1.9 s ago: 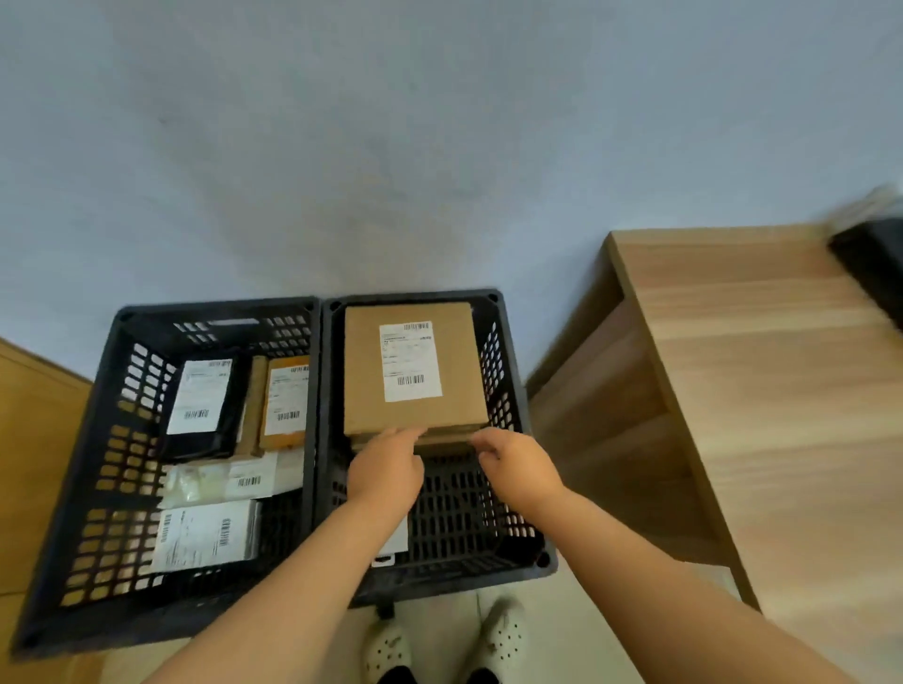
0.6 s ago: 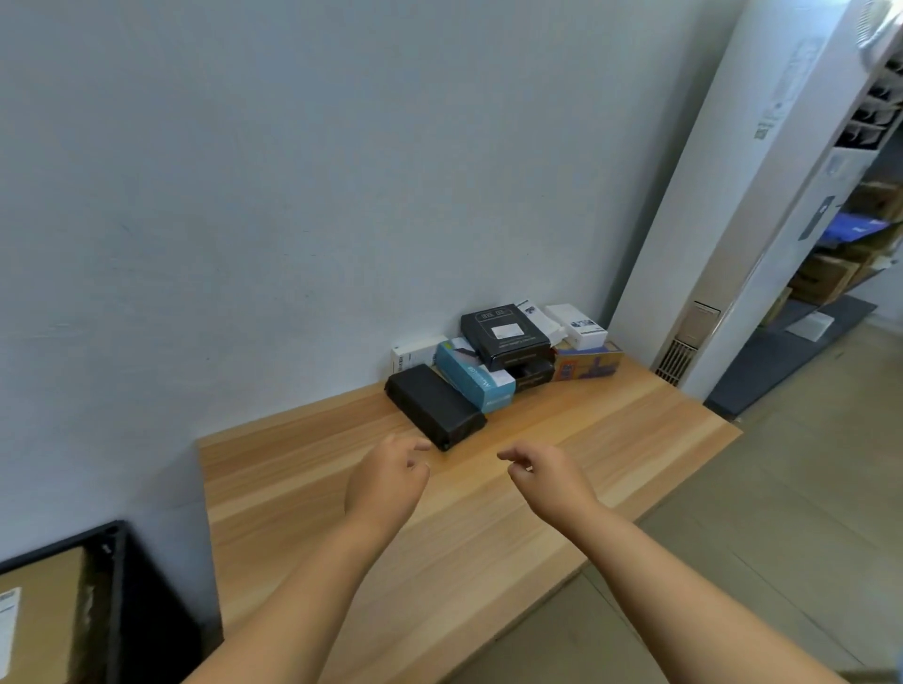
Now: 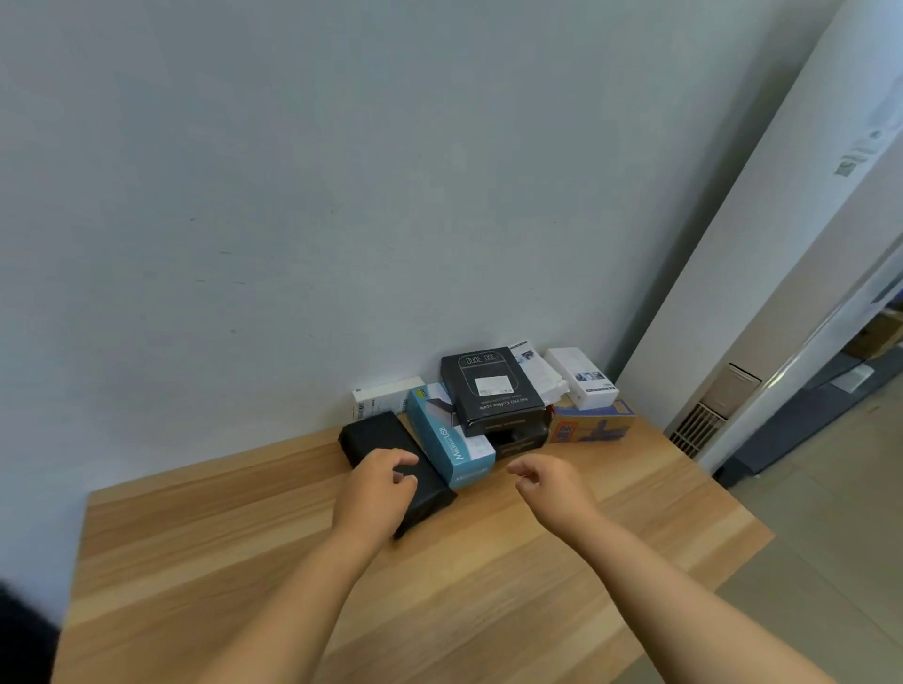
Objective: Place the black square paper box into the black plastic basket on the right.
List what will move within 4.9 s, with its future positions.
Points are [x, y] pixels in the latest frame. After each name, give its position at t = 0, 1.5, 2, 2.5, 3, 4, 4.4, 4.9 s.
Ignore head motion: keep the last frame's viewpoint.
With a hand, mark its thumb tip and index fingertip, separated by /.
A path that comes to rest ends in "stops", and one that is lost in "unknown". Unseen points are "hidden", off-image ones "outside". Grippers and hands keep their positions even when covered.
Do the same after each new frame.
black square coffee scale box: [491, 388] [453, 358] [392, 262] [393, 221] [393, 257] [368, 269] [275, 370] outside
left hand: [411, 470]/[418, 449] [419, 403]/[421, 383] [363, 279]/[337, 266] [354, 249]/[338, 206] [351, 223]/[339, 192] [344, 294]/[334, 261] [241, 450]/[232, 398] unknown
right hand: [519, 477]/[506, 463] [500, 375]/[503, 379] [471, 312]/[459, 304] [464, 263]/[455, 237] [484, 225]/[457, 213] [448, 278]/[446, 244] [365, 368]/[359, 343] outside

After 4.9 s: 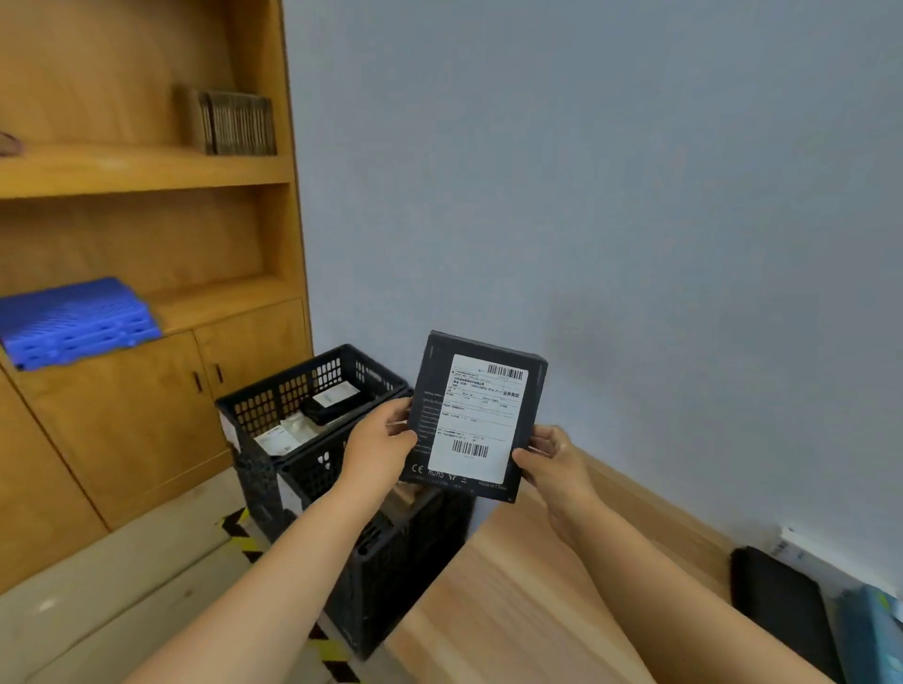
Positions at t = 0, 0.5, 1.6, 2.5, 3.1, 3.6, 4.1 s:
black square coffee scale box: [476, 416] [365, 410] [360, 440] [360, 505] [363, 520] [362, 530] [361, 500]
left hand: [412, 432]/[424, 397] [308, 422]/[321, 392] [334, 422]/[339, 420] [341, 497]/[360, 485] [333, 510]/[364, 502] [334, 523]/[362, 512] [354, 491]/[369, 493]
right hand: [516, 460]/[519, 436] [390, 446]/[401, 422] [358, 462]/[379, 461] [352, 513]/[366, 517] [354, 530]/[372, 528] [356, 542]/[375, 537] [364, 505]/[374, 501]

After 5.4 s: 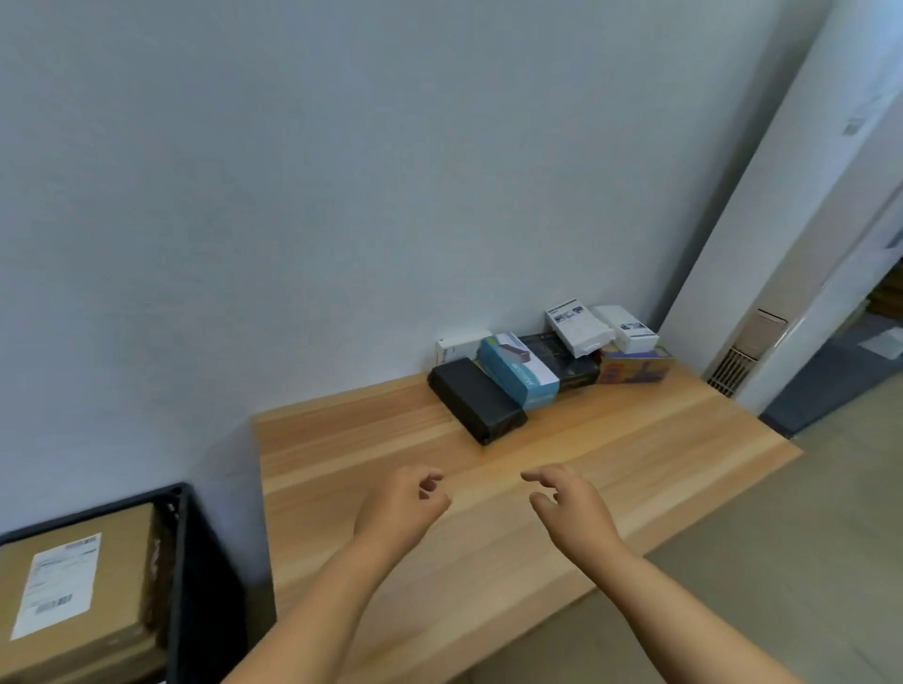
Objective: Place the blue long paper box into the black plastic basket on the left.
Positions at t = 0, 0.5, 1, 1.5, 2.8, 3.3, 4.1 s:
long blue and white USB box: [516, 369] [516, 369] [516, 369] [515, 363] [475, 235] [476, 190] [493, 209]
left hand: [449, 488]/[445, 468] [496, 425]/[496, 410] [483, 385]/[483, 374] [477, 378]/[471, 368] [494, 239]/[480, 216] [466, 195]/[474, 190] [514, 184]/[505, 167]
right hand: [532, 489]/[517, 468] [571, 422]/[559, 410] [558, 379]/[554, 368] [521, 370]/[540, 342] [520, 232]/[519, 215] [532, 189]/[520, 192] [542, 193]/[536, 205]

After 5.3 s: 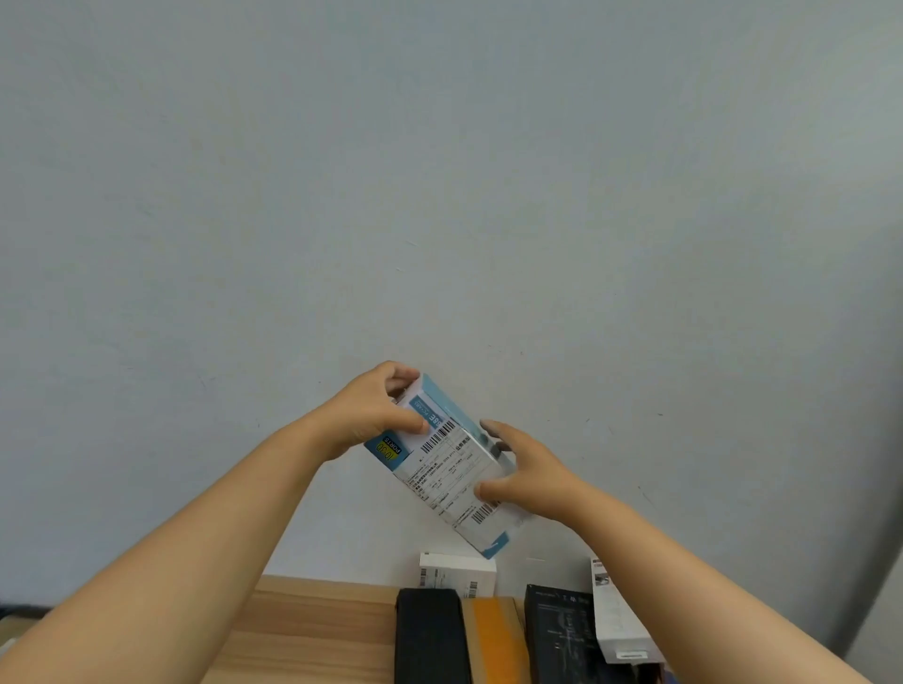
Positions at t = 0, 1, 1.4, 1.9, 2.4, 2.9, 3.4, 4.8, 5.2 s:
long blue and white USB box: [450, 465] [195, 561] outside outside outside outside outside outside outside
left hand: [430, 427]/[424, 377] [116, 626]/[132, 577] outside outside outside outside outside outside outside
right hand: [474, 487]/[474, 422] [189, 594]/[231, 565] outside outside outside outside outside outside outside

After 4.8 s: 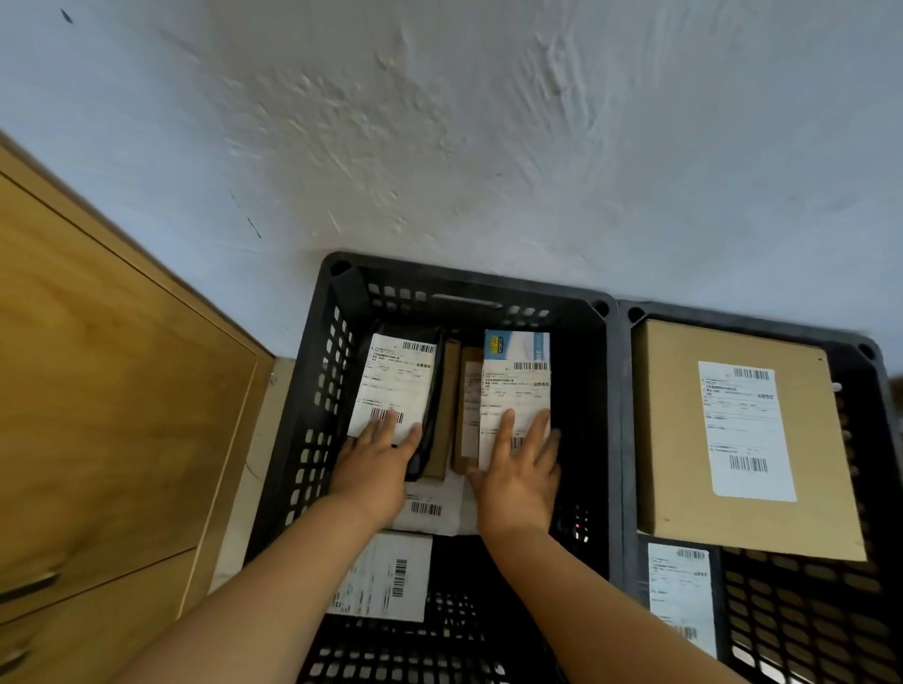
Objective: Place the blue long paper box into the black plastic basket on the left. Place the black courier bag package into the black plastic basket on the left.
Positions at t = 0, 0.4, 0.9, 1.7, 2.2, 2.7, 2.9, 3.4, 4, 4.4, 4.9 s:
long blue and white USB box: [515, 399] [518, 399] [502, 399] [503, 427] [503, 427] [503, 427] [503, 427] hidden hidden hidden hidden
left hand: [383, 474]/[417, 412] [380, 471]/[418, 412] [383, 472]/[420, 415] [412, 430]/[441, 396] outside unknown
right hand: [467, 460]/[514, 405] [478, 464]/[499, 411] [457, 466]/[474, 405] [511, 466]/[520, 392] outside unknown

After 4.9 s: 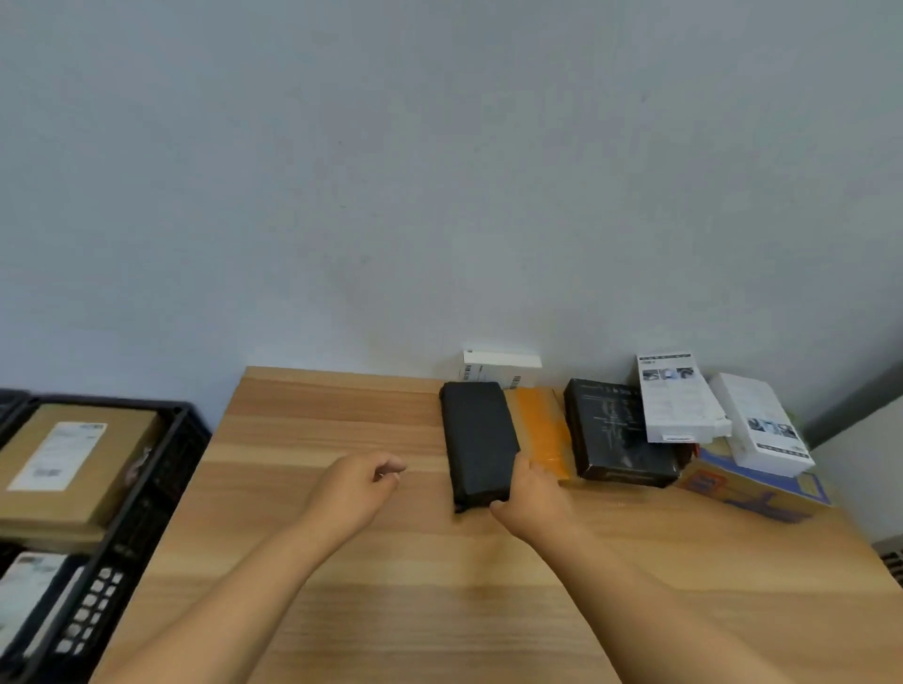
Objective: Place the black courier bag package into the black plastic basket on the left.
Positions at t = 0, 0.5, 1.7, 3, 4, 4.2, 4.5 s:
black courier bag package: [480, 443] [478, 437] [459, 309] [479, 196] [498, 244] [502, 256] [502, 279]
left hand: [394, 471]/[409, 461] [393, 509]/[401, 497] [442, 316]/[409, 301] [357, 125]/[402, 151] [447, 228]/[424, 72] [454, 273]/[465, 179] [479, 306]/[476, 225]
right hand: [492, 500]/[515, 455] [458, 473]/[506, 429] [441, 373]/[521, 278] [551, 149]/[508, 147] [535, 171]/[577, 35] [545, 177]/[572, 21] [554, 170]/[594, 37]

